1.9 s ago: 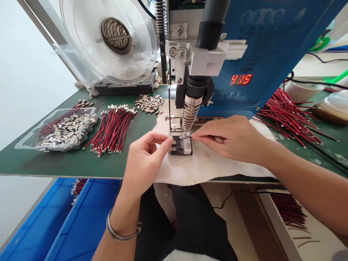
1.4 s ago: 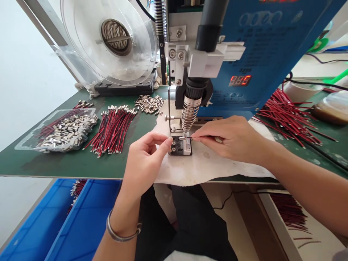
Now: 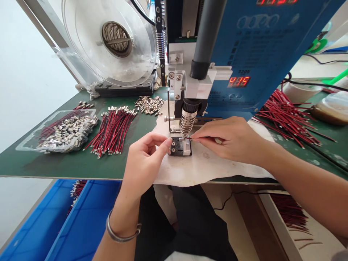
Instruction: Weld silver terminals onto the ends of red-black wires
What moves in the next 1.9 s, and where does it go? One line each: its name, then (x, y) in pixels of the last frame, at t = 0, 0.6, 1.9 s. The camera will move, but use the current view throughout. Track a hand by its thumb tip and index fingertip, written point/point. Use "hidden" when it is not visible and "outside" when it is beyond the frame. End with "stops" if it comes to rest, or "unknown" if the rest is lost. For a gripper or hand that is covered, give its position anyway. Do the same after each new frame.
red-black wire: (202, 138) (202, 138) (187, 172)
small silver terminal: (182, 138) (182, 139) (168, 166)
left hand: (172, 140)/(169, 146) (169, 138)/(167, 152) (194, 176)/(195, 178)
right hand: (197, 137)/(193, 144) (197, 137)/(193, 144) (184, 171)/(177, 180)

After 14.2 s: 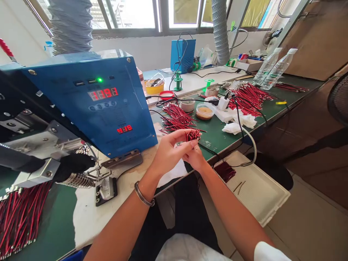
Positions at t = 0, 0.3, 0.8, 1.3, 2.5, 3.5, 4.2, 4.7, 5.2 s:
bundle of red-black wires: (192, 137) (192, 137) (191, 138) (191, 140) (188, 145) (183, 152) (185, 147) (189, 137) (189, 135)
left hand: (199, 141)/(199, 135) (196, 139)/(198, 133) (195, 140)/(195, 135) (188, 141)/(190, 139) (180, 148)/(182, 148) (187, 162)/(176, 145) (205, 135)/(193, 162) (192, 113)/(185, 145) (214, 125)/(189, 144)

